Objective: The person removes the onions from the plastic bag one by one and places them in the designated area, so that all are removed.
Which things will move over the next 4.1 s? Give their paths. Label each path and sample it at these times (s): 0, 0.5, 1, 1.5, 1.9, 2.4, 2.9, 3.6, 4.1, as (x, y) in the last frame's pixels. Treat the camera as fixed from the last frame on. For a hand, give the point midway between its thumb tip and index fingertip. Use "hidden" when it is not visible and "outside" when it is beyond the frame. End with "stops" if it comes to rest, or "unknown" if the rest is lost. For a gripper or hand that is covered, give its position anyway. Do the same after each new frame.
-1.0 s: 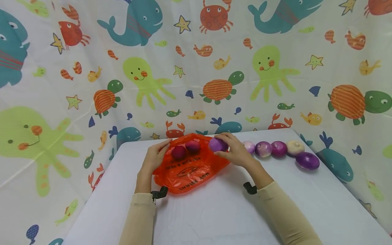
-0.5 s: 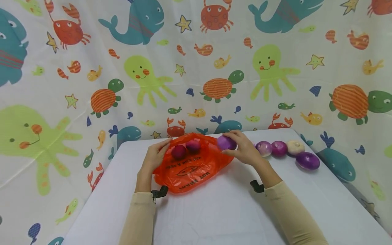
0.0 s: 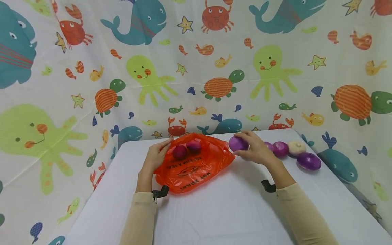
bright purple onion: (238, 144) (251, 144) (262, 145) (273, 147) (278, 150) (284, 156) (286, 160) (288, 163) (288, 163)
right hand: (231, 145) (243, 146) (256, 146) (267, 150) (272, 152) (279, 158) (279, 161) (281, 165) (280, 164)

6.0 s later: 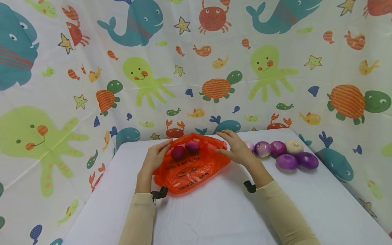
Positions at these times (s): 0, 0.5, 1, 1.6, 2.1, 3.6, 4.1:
right hand: (213, 142) (204, 146) (197, 149) (189, 151) (187, 149) (184, 152) (184, 153)

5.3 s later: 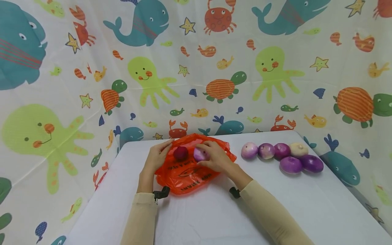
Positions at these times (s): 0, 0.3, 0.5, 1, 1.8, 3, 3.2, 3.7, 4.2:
pale purple and white onion: (201, 154) (204, 153) (206, 153) (213, 150) (233, 144) (255, 146) (258, 147) (263, 155) (267, 160)
right hand: (192, 155) (195, 155) (197, 155) (205, 152) (224, 145) (247, 147) (250, 148) (255, 156) (258, 160)

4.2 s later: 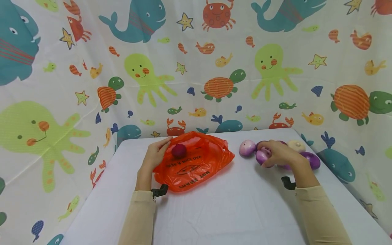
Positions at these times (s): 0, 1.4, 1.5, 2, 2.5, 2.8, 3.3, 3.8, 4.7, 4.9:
right hand: (256, 158) (260, 162) (260, 162) (258, 151) (251, 139) (243, 138) (231, 140) (218, 141) (202, 149) (199, 149)

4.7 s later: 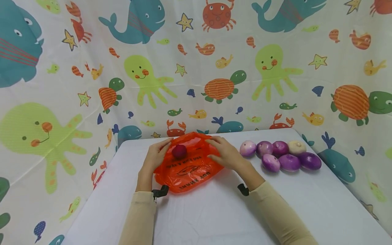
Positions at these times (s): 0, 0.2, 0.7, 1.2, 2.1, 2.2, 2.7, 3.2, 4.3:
right hand: (203, 149) (199, 150) (194, 152) (189, 153) (181, 154) (180, 154) (176, 155) (173, 157) (171, 159)

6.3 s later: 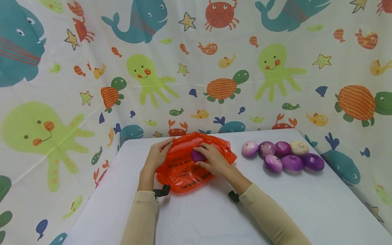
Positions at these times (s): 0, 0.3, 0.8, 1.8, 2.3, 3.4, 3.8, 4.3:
dark purple onion: (198, 155) (201, 155) (208, 151) (229, 148) (240, 145) (250, 152) (251, 159) (252, 161)
right hand: (190, 157) (192, 157) (200, 153) (222, 149) (233, 147) (243, 154) (244, 160) (245, 162)

